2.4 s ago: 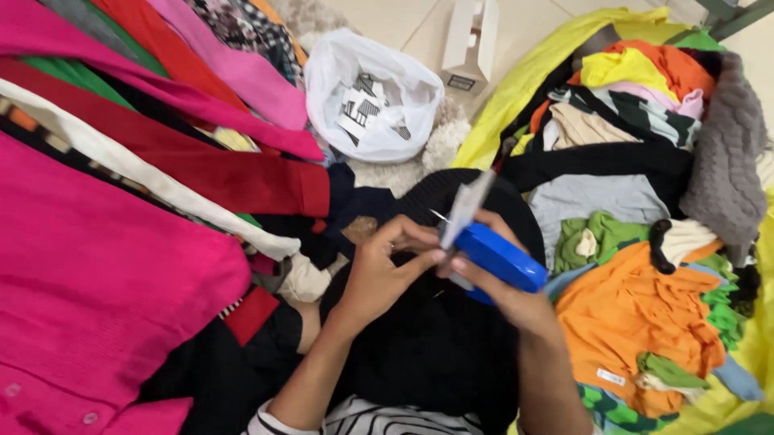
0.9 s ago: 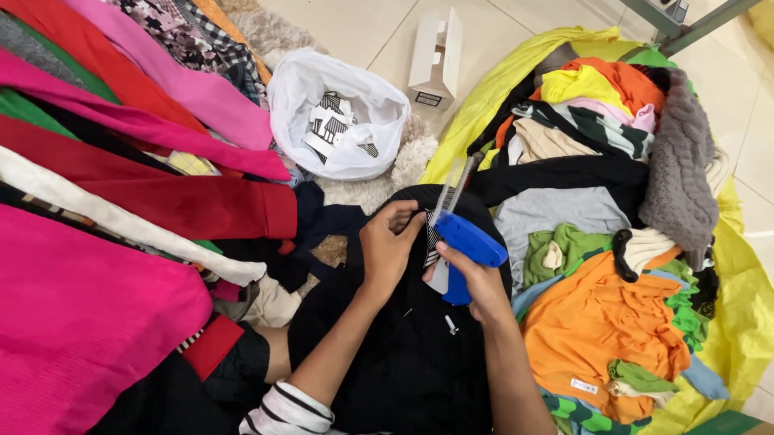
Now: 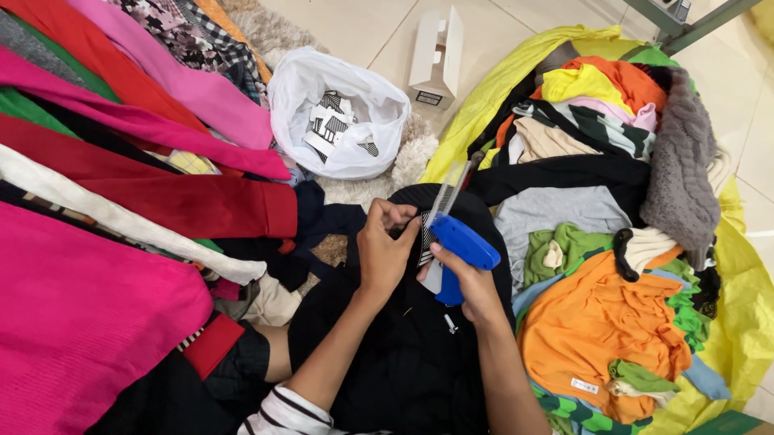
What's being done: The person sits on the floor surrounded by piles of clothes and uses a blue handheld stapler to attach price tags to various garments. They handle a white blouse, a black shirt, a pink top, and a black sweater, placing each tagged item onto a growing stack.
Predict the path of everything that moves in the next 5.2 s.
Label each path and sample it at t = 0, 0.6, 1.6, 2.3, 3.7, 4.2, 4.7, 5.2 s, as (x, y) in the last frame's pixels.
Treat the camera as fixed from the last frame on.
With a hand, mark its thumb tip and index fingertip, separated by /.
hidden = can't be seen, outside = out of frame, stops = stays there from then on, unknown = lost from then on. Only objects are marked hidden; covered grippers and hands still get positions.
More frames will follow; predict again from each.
blue tagging gun: (460, 250) (453, 255) (448, 280) (469, 269) (536, 186) (481, 134) (477, 142) (481, 152)
black knit cardigan: (405, 350) (405, 351) (402, 352) (400, 353) (417, 344) (429, 321) (429, 326) (429, 328)
black-and-white striped price tag: (427, 239) (420, 251) (409, 227) (423, 245) (426, 243) stops
left hand: (419, 219)/(399, 223) (423, 229)/(409, 228) (404, 209)/(383, 223) (410, 214)/(387, 225) (412, 211)/(400, 202) (417, 213)/(407, 206) (424, 212)/(420, 205) (426, 211)/(428, 203)
right hand: (421, 242)/(443, 234) (424, 250)/(431, 247) (415, 272)/(419, 279) (423, 260)/(437, 264) (505, 203)/(542, 184) (470, 154)/(495, 138) (465, 167)/(501, 130) (440, 218)/(435, 203)

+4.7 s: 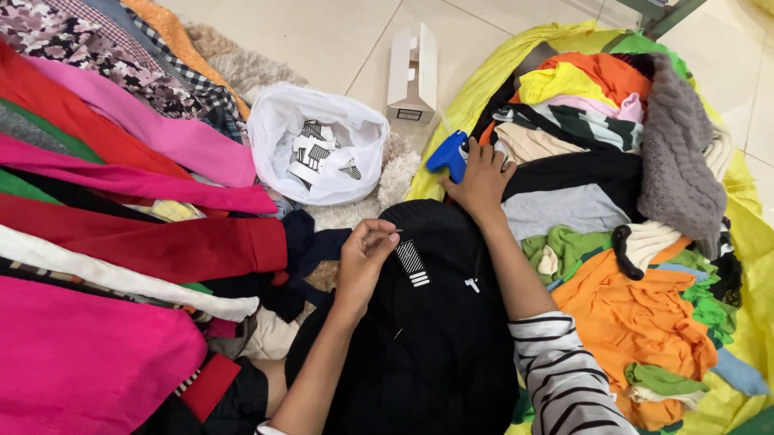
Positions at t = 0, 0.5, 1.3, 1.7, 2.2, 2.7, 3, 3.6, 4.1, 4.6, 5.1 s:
black knit cardigan: (414, 350) (414, 353) (413, 353) (412, 352) (401, 358) (404, 356) (400, 359) (400, 356) (394, 358) (384, 362) (312, 380)
black-and-white striped price tag: (412, 262) (411, 260) (402, 253) (402, 253) (402, 254) (398, 257) (398, 257) (404, 243) (419, 260) (423, 258) (405, 227)
left hand: (398, 235)/(394, 228) (399, 234)/(400, 226) (348, 326)/(326, 329) (323, 352)/(300, 338) (308, 331)/(305, 331) (307, 351)/(291, 356) (309, 356)/(292, 350) (312, 344)/(316, 319) (290, 337)/(305, 329) (258, 348)/(264, 340) (89, 368)/(84, 353)
right hand: (443, 180)/(473, 140) (415, 239)/(410, 224) (488, 273)/(487, 240) (524, 243)/(534, 229) (407, 264)/(416, 266) (451, 243)/(463, 226) (424, 238)/(442, 234) (405, 250)/(414, 244) (423, 263)/(429, 247) (419, 254)/(427, 215) (407, 220)/(412, 199)

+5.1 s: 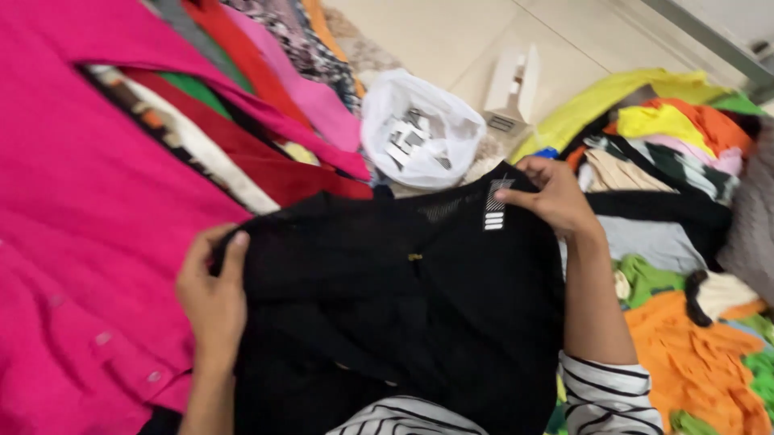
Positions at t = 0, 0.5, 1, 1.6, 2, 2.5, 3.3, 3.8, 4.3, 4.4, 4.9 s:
black knit cardigan: (393, 308) (218, 261) (6, 289) (28, 207) (33, 154) (28, 154) outside outside outside outside outside
black-and-white striped price tag: (496, 205) (352, 93) outside outside outside outside outside stops
left hand: (241, 241)/(238, 230) outside outside outside outside outside (32, 217)/outside (134, 331)/(59, 327) (72, 370)/(68, 340) (0, 395)/(25, 375) outside
right hand: (497, 201)/(505, 184) (361, 77)/(379, 52) outside outside outside outside (94, 173)/(46, 120) (150, 280)/(116, 242) (173, 275)/(173, 273) (192, 258)/(191, 254) (195, 312)/(183, 273)

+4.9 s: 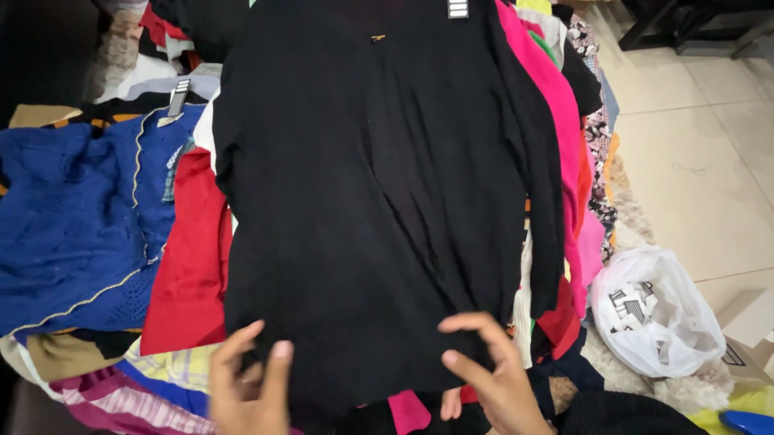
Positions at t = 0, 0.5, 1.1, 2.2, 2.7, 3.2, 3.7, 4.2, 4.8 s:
black knit cardigan: (377, 199) (365, 192) (361, 192) (370, 205) (368, 199) (361, 198) (363, 203) (369, 208) (372, 203)
left hand: (287, 356)/(257, 330) (325, 324)/(323, 303) (418, 347)/(420, 333) (374, 171)/(368, 173) (380, 238)/(362, 207) (413, 328)/(421, 319) (416, 347)/(416, 314) (363, 308)/(357, 280) (296, 314)/(287, 316)
right hand: (448, 364)/(448, 325) (435, 333)/(436, 329) (452, 310)/(453, 305) (420, 361)/(417, 356) (470, 323)/(473, 319) (519, 297)/(520, 295) (519, 302)/(537, 292) (385, 280)/(394, 244) (429, 279)/(432, 273)

